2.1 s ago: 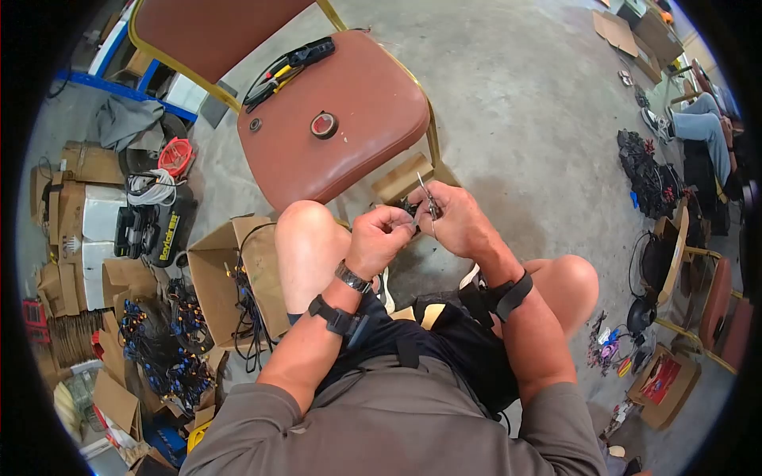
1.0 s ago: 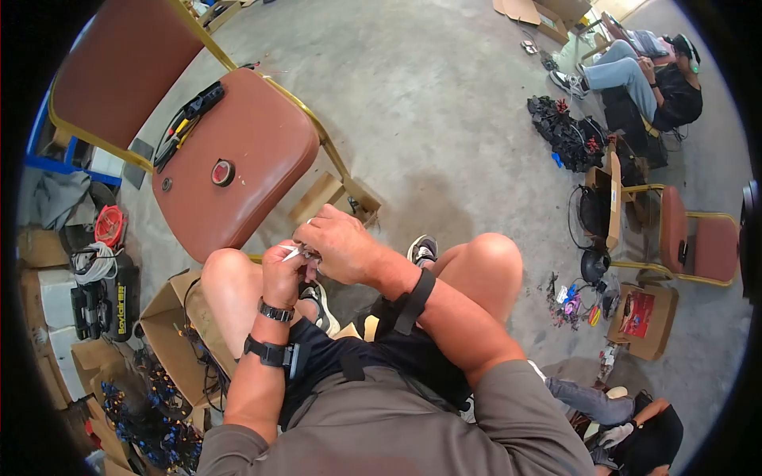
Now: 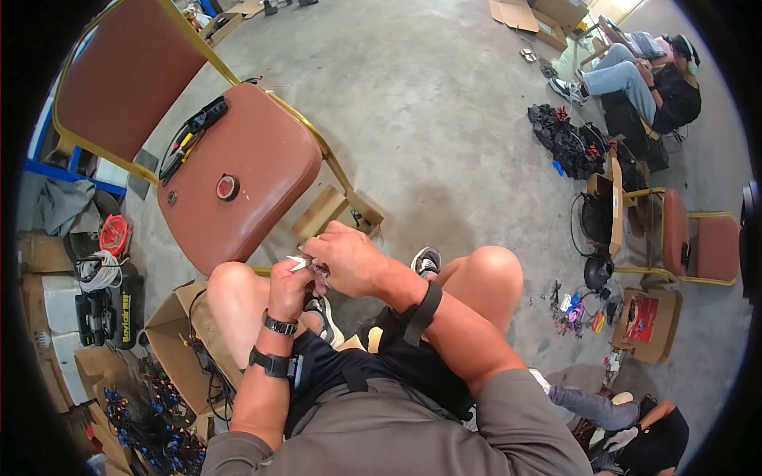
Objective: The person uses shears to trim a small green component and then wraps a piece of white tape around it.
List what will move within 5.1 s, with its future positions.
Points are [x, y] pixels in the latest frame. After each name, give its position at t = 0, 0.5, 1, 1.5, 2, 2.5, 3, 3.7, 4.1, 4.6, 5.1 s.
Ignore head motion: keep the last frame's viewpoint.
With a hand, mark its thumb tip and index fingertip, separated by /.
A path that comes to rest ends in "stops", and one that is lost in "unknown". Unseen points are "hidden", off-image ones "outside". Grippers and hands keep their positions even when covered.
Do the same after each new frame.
small metal shears: [310, 263] [316, 254] [320, 252] [322, 262] [322, 263] [324, 264] [326, 264] [329, 264] [330, 259] [324, 259] [326, 265]
right hand: [324, 272]/[312, 256] [325, 269]/[319, 252] [321, 269]/[325, 247] [331, 280]/[332, 259] [331, 278]/[331, 260] [327, 281]/[334, 261] [326, 282]/[337, 264] [331, 280]/[340, 264] [335, 273]/[344, 259] [326, 275]/[337, 259] [329, 280]/[337, 261]

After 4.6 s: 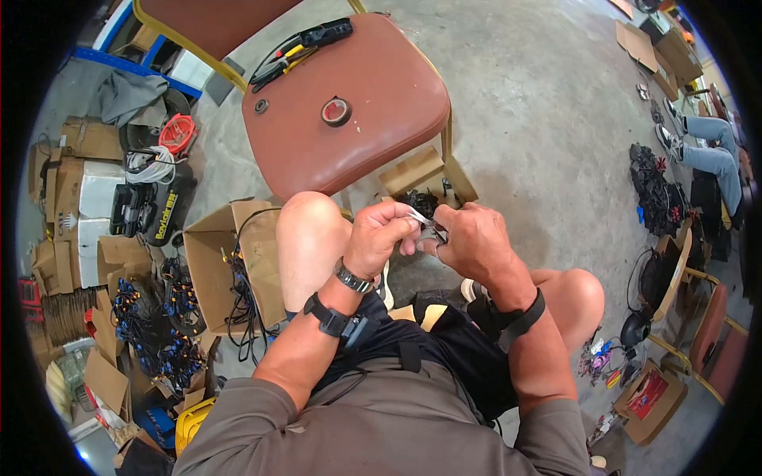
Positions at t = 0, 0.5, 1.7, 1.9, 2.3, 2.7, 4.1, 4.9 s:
small green wired component: [419, 223] [419, 228] [429, 237] [425, 235] [409, 223] [414, 225] [412, 229] [411, 209]
left hand: [412, 221]/[418, 219] [413, 228]/[419, 228] [428, 238]/[431, 239] [425, 238]/[429, 243] [404, 222]/[409, 221] [410, 227]/[413, 223] [407, 231]/[414, 227] [403, 208]/[410, 209]
right hand: [429, 242]/[447, 230] [430, 249]/[446, 232] [441, 231]/[436, 211] [439, 234]/[434, 212] [427, 253]/[438, 233] [425, 251]/[439, 234] [420, 252]/[440, 237] [416, 232]/[444, 225]

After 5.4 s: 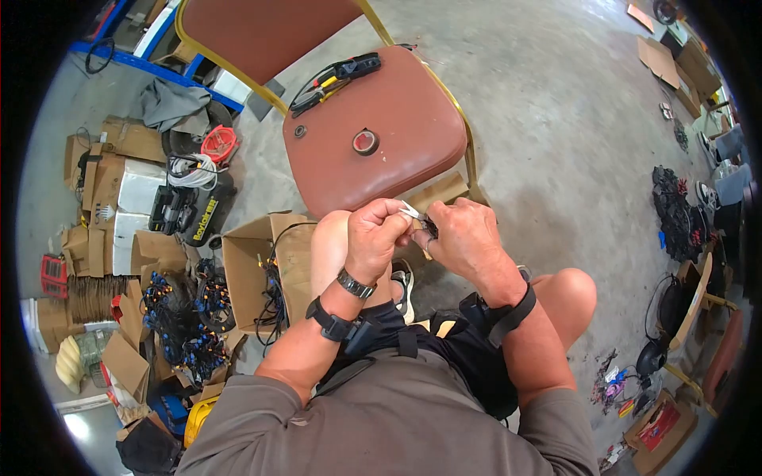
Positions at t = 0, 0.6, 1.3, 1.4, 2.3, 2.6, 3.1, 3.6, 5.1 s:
small metal shears: [424, 220] [418, 220] [446, 199] [445, 200] [444, 204] [444, 204] [444, 205] [426, 221] [420, 221]
small green wired component: [411, 218] [403, 217] [417, 218] [416, 219] [420, 230] [420, 227] [421, 229] [408, 220] [405, 218]
left hand: [404, 215]/[411, 214] [399, 217]/[405, 216] [408, 218]/[414, 218] [408, 222]/[415, 220] [411, 228]/[418, 232] [411, 230]/[418, 231] [413, 233]/[417, 232] [400, 219]/[405, 216] [396, 216]/[405, 213]
right hand: [422, 234]/[440, 224] [412, 235]/[436, 225] [425, 219]/[427, 203] [425, 220]/[426, 204] [428, 225]/[428, 210] [429, 225]/[429, 210] [430, 225]/[428, 210] [426, 238]/[430, 220] [419, 234]/[434, 224]

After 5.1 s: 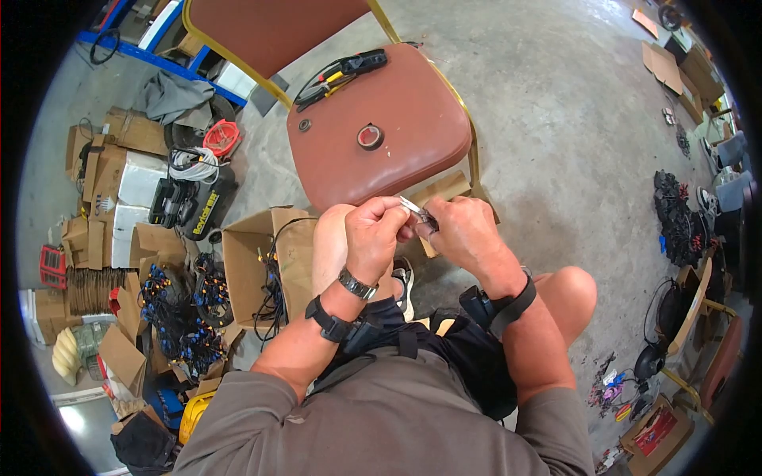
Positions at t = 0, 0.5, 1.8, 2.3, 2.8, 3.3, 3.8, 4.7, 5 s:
small metal shears: [424, 215] [424, 220] [424, 221] [425, 226] [440, 206] [449, 203] [450, 196] [427, 224] [427, 220]
small green wired component: [410, 212] [412, 217] [410, 219] [414, 222] [418, 220] [421, 226] [427, 221] [409, 217] [414, 218]
left hand: [401, 210]/[410, 207] [407, 217]/[414, 218] [404, 217]/[408, 221] [412, 222]/[416, 224] [409, 218]/[415, 221] [417, 228]/[420, 230] [422, 226]/[421, 223] [405, 213]/[408, 209] [409, 216]/[411, 211]
right hand: [423, 228]/[439, 219] [421, 236]/[435, 222] [422, 238]/[439, 226] [420, 242]/[435, 226] [430, 222]/[442, 213] [431, 220]/[427, 203] [434, 210]/[429, 195] [421, 248]/[431, 225] [421, 243]/[429, 223]

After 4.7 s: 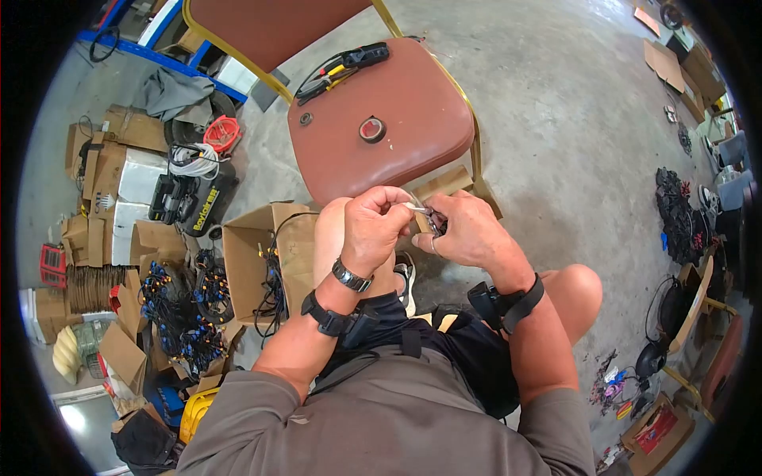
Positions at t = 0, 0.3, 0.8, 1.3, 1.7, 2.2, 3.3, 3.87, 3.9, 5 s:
small metal shears: [431, 217] [430, 213] [429, 212] [427, 209] [428, 209] [428, 214] [428, 221] [457, 192] [458, 193] [450, 203]
small green wired component: [412, 209] [417, 211] [416, 208] [414, 204] [413, 204] [416, 213] [414, 218] [423, 216] [424, 216] [429, 218]
left hand: [409, 206]/[411, 202] [413, 208]/[415, 204] [412, 207]/[415, 204] [409, 203]/[412, 200] [408, 203]/[415, 203] [413, 211]/[417, 210] [411, 219]/[412, 219] [416, 216]/[419, 218] [417, 216]/[419, 218] [421, 217]/[424, 224]
right hand: [424, 241]/[434, 218] [425, 236]/[432, 216] [424, 230]/[436, 218] [420, 224]/[438, 218] [424, 223]/[440, 213] [424, 235]/[436, 216] [420, 240]/[439, 223] [437, 207]/[442, 194] [438, 206]/[440, 191] [437, 212]/[428, 192]

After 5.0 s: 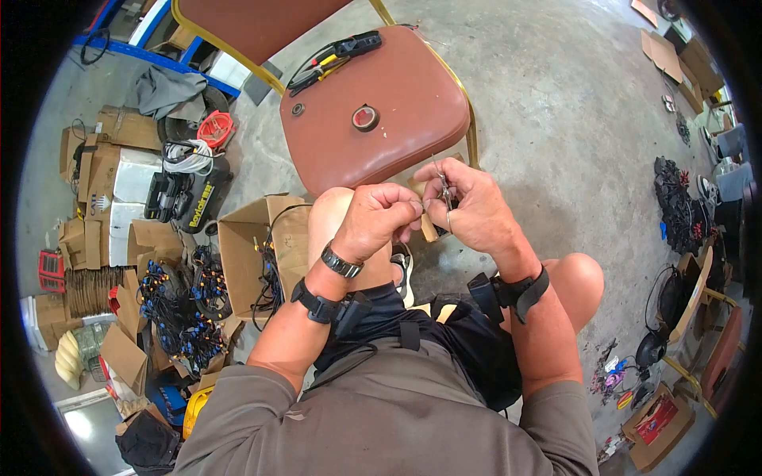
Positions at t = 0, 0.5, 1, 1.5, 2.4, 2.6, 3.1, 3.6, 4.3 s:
small metal shears: [445, 190] [447, 189] [429, 201] stops
small green wired component: [424, 206] [423, 201] [411, 199] [410, 201] [404, 195] [408, 198] [405, 197] [405, 194] [410, 199]
left hand: [416, 205]/[420, 212] [417, 202]/[421, 204] [407, 197]/[412, 195] [406, 201]/[412, 197] [399, 194]/[406, 193] [402, 196]/[409, 196] [402, 199]/[407, 197] [403, 194]/[407, 195] [408, 198]/[410, 197]
right hand: [432, 200]/[423, 179] [429, 199]/[424, 176] [430, 218]/[425, 194] [425, 222]/[428, 204] [415, 221]/[432, 205] [417, 217]/[435, 200] [418, 221]/[435, 202] stops

